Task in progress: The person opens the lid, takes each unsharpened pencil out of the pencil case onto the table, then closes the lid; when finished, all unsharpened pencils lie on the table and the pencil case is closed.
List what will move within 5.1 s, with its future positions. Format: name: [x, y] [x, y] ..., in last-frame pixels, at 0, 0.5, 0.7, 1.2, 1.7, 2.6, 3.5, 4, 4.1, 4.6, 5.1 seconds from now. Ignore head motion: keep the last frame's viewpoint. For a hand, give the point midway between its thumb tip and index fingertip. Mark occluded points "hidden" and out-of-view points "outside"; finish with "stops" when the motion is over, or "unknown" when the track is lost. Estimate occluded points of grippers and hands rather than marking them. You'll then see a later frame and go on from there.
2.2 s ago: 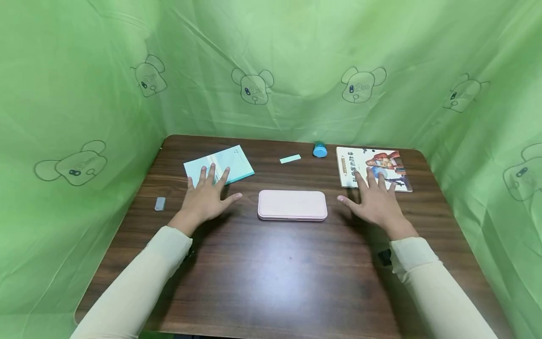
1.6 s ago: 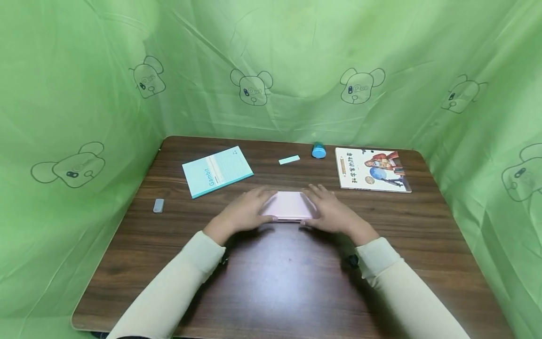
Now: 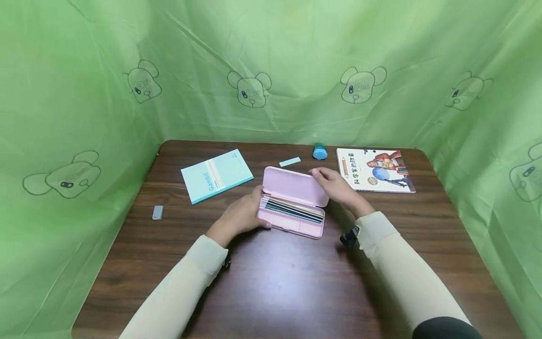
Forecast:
yellow pencil: [295, 205] [295, 205] [295, 205] [290, 206] [300, 204] [350, 206] stops
dark blue pencil: hidden hidden hidden hidden hidden hidden hidden [284, 207] [291, 204] [356, 196] [356, 201]
right hand: [311, 171] [313, 166] [310, 186] [301, 211] [313, 207] [361, 209] [293, 207] [294, 209] [302, 205] [365, 201] [366, 203]

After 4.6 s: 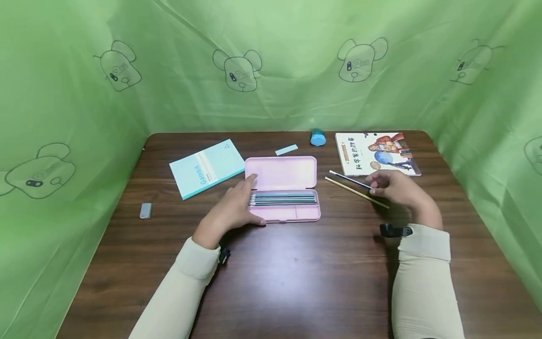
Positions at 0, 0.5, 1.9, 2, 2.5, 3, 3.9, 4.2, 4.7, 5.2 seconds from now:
light blue pencil: hidden hidden hidden [283, 198] [290, 193] [363, 179] [362, 189] stops
left hand: [260, 198] [259, 197] [260, 198] [260, 198] [259, 199] [250, 206] stops
right hand: [369, 188] [369, 190] [293, 200] [292, 201] [305, 194] [379, 186] [375, 192] [344, 189] [293, 202] [297, 204]

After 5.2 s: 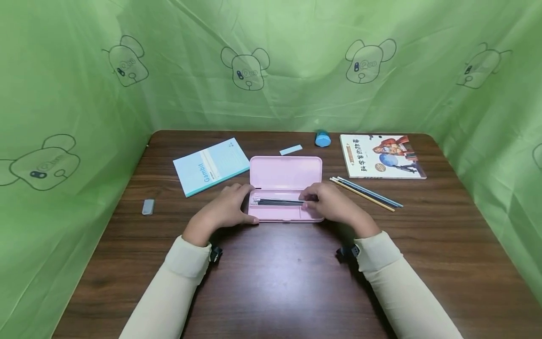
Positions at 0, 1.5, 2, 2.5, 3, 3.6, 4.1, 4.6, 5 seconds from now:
black pencil: [287, 201] [362, 196] [361, 199] stops
dark navy pencil: hidden hidden hidden hidden [284, 201] [287, 200] [359, 182] [371, 189] [371, 191]
right hand: [302, 204] [380, 206] [380, 209] [342, 198] [298, 201] [305, 202] [374, 190] [384, 196] [384, 196]

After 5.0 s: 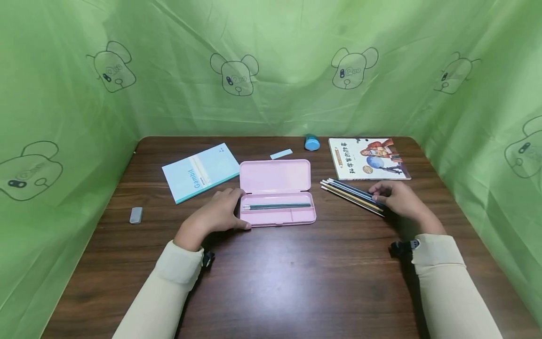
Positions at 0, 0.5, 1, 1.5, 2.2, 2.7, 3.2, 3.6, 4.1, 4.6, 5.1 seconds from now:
dark green pencil: [278, 206] [278, 206] [276, 209] [276, 206] [350, 198] [349, 202] stops
right hand: [372, 196] [330, 196] [291, 210] [292, 208] [365, 206] [363, 211] [364, 211] [360, 209] [299, 202] [288, 207] [289, 207]

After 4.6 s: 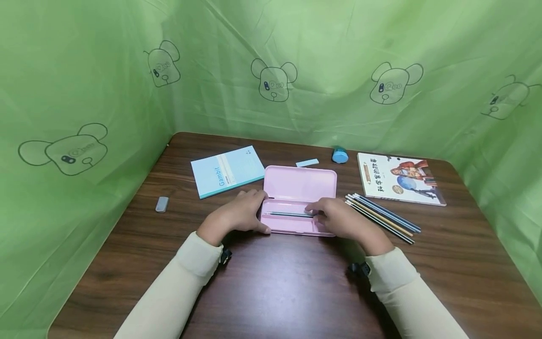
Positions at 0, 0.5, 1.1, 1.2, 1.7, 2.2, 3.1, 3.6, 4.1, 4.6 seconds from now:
pale teal pencil: [299, 215] [299, 216] [375, 195] [386, 197] [388, 208] [387, 209] stops
light blue pencil: hidden hidden hidden hidden hidden hidden hidden [298, 217] [298, 216] [333, 204]
right hand: [311, 217] [312, 217] [387, 205] [398, 207] [400, 216] [397, 218] [336, 210] [307, 219] [305, 220] [341, 210]

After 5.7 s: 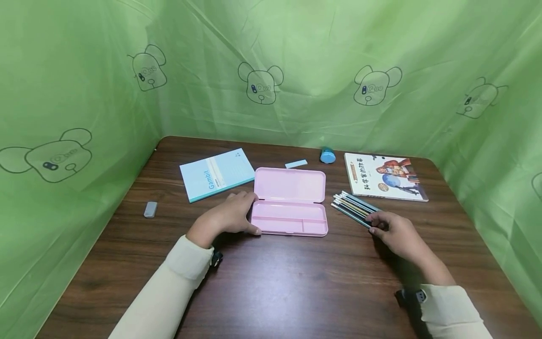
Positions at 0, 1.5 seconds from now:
pink pencil case: [290, 202] [291, 218]
left hand: [258, 216] [278, 197]
right hand: [369, 228] [305, 202]

